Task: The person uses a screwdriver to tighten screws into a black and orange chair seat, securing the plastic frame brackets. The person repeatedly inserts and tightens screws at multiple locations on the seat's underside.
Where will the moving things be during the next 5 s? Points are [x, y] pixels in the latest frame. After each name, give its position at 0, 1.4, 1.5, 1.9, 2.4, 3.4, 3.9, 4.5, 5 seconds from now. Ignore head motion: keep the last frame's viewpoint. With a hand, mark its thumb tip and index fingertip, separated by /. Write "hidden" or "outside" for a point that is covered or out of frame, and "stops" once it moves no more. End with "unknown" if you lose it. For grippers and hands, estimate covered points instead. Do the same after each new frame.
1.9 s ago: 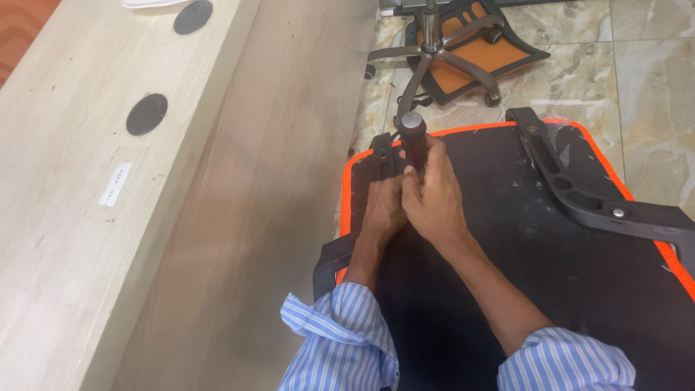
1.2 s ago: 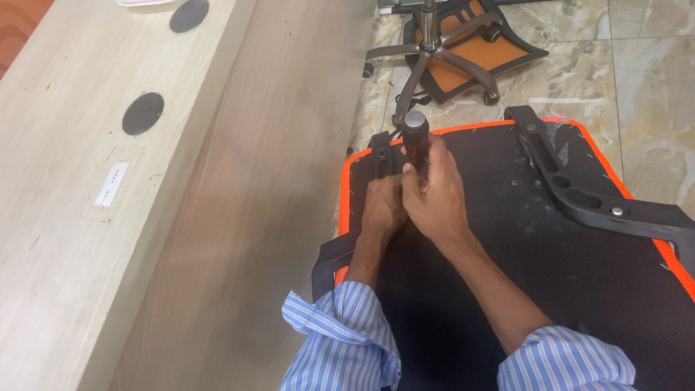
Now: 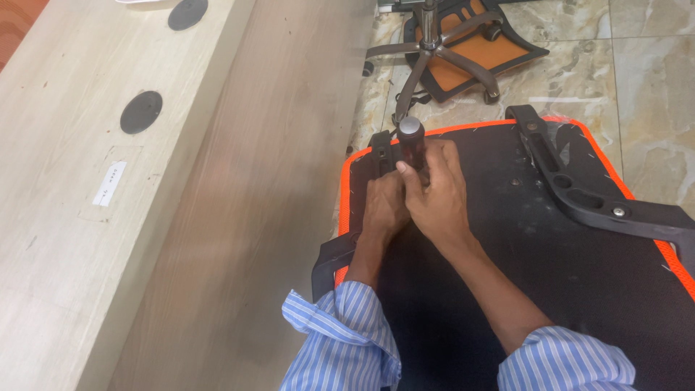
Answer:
red and black screwdriver: [413, 150] [428, 162] [423, 159] [415, 153] [415, 151] [423, 161] [425, 144] [421, 144] [412, 154]
left hand: [420, 187]/[422, 181] [418, 185]/[411, 176] [416, 186]/[408, 181] [420, 187]/[417, 182] [416, 186]/[418, 181] [414, 184]/[408, 180] [420, 184]/[419, 180] [422, 184]/[430, 175] [421, 185]/[414, 183]
right hand: [402, 166]/[415, 145] [394, 164]/[417, 139] [394, 169]/[426, 132] [402, 165]/[414, 143] [405, 166]/[420, 131] [400, 163]/[416, 137] [410, 161]/[430, 121] [410, 161]/[429, 121] [400, 166]/[422, 130]

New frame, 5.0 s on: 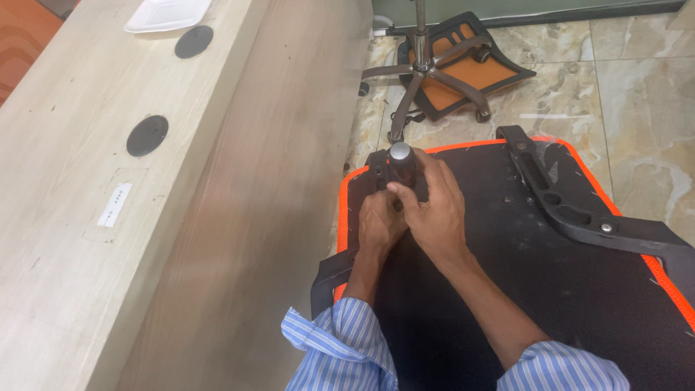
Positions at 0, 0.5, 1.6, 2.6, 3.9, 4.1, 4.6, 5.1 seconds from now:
red and black screwdriver: [404, 174] [398, 179] [420, 169] [433, 161] [428, 172] [425, 178] [420, 184] [413, 189]
left hand: [413, 202]/[406, 201] [416, 202]/[406, 202] [410, 202]/[410, 193] [415, 202]/[407, 192] [385, 237]/[386, 220] [384, 238]/[386, 229] [379, 239]/[386, 233] [373, 246]/[383, 239]
right hand: [392, 185]/[413, 151] [389, 188]/[404, 168] [401, 178]/[425, 144] [413, 170]/[432, 148] [409, 182]/[434, 152] [405, 189]/[429, 157] [399, 197]/[423, 164] [393, 202]/[414, 171]

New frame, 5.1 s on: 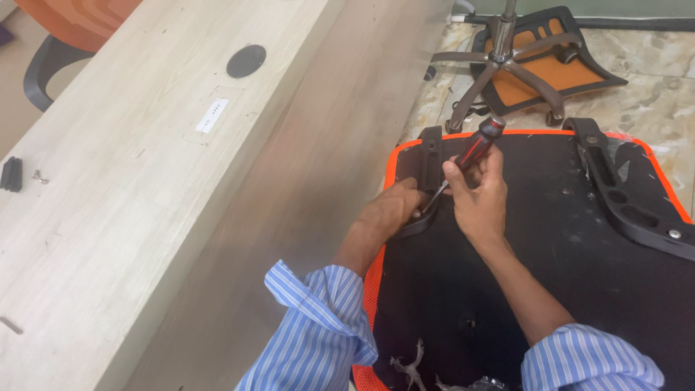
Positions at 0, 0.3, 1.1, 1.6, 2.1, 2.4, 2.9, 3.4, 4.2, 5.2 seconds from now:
red and black screwdriver: [469, 156] [468, 158] [466, 160] [449, 160] [410, 160] [384, 157] [283, 181] [206, 239] [213, 237] [219, 230]
left hand: [415, 211]/[427, 207] [415, 213]/[423, 206] [416, 217]/[420, 205] [409, 209]/[405, 209] [322, 186]/[349, 191] [301, 187]/[322, 201] [134, 222]/[169, 227] [114, 256]/[123, 227] [123, 252]/[114, 207] [88, 236]/[58, 202]
right hand: [447, 165]/[473, 140] [446, 167]/[473, 142] [446, 166]/[466, 147] [427, 172]/[450, 147] [388, 168]/[413, 144] [359, 164]/[384, 139] [269, 178]/[288, 165] [189, 252]/[215, 219] [204, 249]/[224, 217] [208, 242]/[229, 212]

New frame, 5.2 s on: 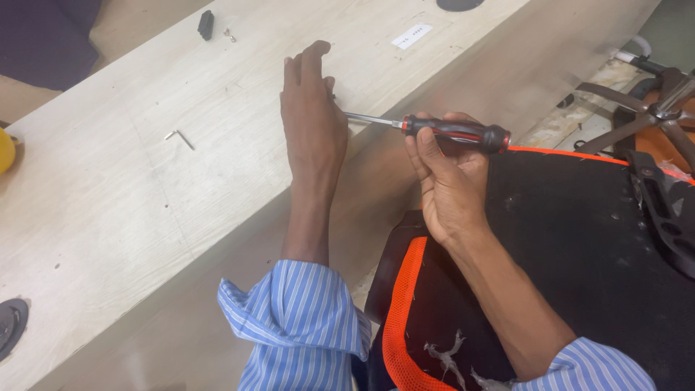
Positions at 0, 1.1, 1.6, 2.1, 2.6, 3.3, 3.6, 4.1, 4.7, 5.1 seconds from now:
red and black screwdriver: [432, 129] [604, 166] [595, 178] [593, 186] [589, 192] [579, 202] [580, 200] [672, 222] outside outside
black and orange chair seat: [567, 280] [567, 280] [567, 280] [567, 280] [567, 280] [558, 279] [555, 278] [555, 290] stops
left hand: [319, 91]/[322, 52] [545, 219]/[546, 167] [528, 235]/[531, 180] [523, 230]/[515, 182] [512, 219]/[516, 199] [515, 230]/[520, 205] [524, 228]/[527, 204] [605, 254]/[607, 223] [644, 255]/[641, 216] [622, 225]/[602, 186]
right hand: [424, 134]/[444, 118] [596, 156]/[610, 152] [586, 168]/[602, 164] [586, 172]/[597, 173] [579, 178]/[590, 180] [557, 191]/[579, 190] [559, 195]/[582, 192] [646, 214]/[670, 217] outside outside

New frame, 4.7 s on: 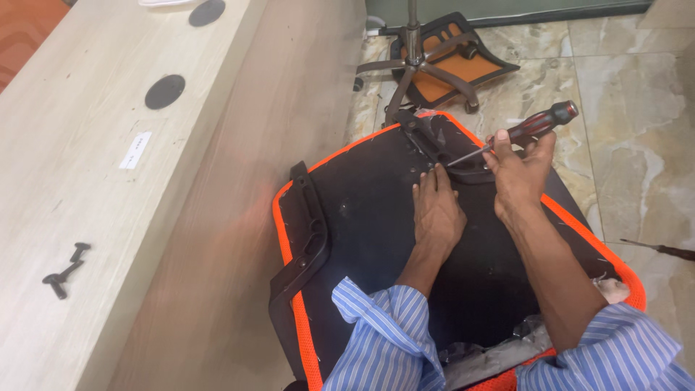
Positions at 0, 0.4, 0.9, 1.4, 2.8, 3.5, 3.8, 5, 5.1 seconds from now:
red and black screwdriver: [516, 135] [501, 128] [447, 121] [422, 117] [408, 107] [413, 109] stops
black and orange chair seat: [429, 250] [427, 248] [427, 244] [429, 235] stops
left hand: [455, 193]/[436, 163] [430, 178]/[399, 154] [416, 180]/[408, 155] [415, 160]/[411, 158] [414, 154]/[407, 153] [414, 161]/[409, 171] [413, 160]/[410, 164] [413, 161]/[407, 156] [411, 159]/[406, 149]
right hand: [499, 136]/[523, 127] [483, 131]/[501, 120] [430, 132]/[446, 117] [403, 134]/[428, 117] [395, 127]/[402, 116] [380, 110]/[411, 92] [389, 112]/[407, 94] [408, 124]/[422, 95] [407, 125]/[419, 97]

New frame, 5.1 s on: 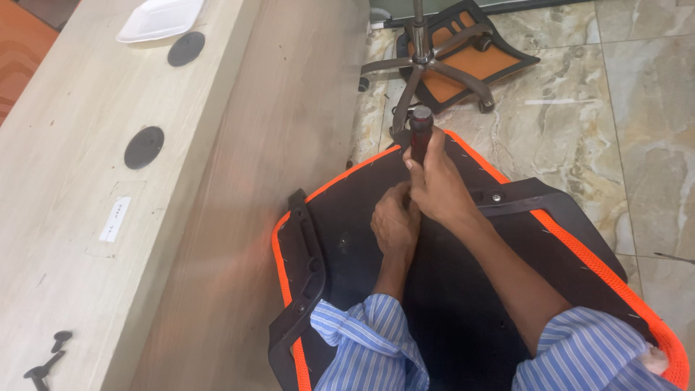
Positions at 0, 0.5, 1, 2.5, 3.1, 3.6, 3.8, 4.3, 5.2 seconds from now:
red and black screwdriver: [419, 142] [400, 165] [406, 168] [414, 156] [425, 154] [407, 151] [417, 148] [409, 158] [418, 146]
left hand: [417, 197]/[411, 185] [422, 198]/[411, 205] [416, 192]/[410, 200] [420, 198]/[421, 198] [423, 192]/[422, 200] [422, 191]/[421, 196] [422, 191]/[421, 201] [431, 198]/[424, 185] [430, 192]/[421, 180]
right hand: [411, 164]/[423, 133] [382, 176]/[405, 141] [395, 180]/[414, 152] [401, 173]/[420, 150] [401, 168]/[423, 156] [404, 175]/[419, 138] [408, 171]/[425, 138] [401, 178]/[414, 143] [414, 170]/[424, 139]

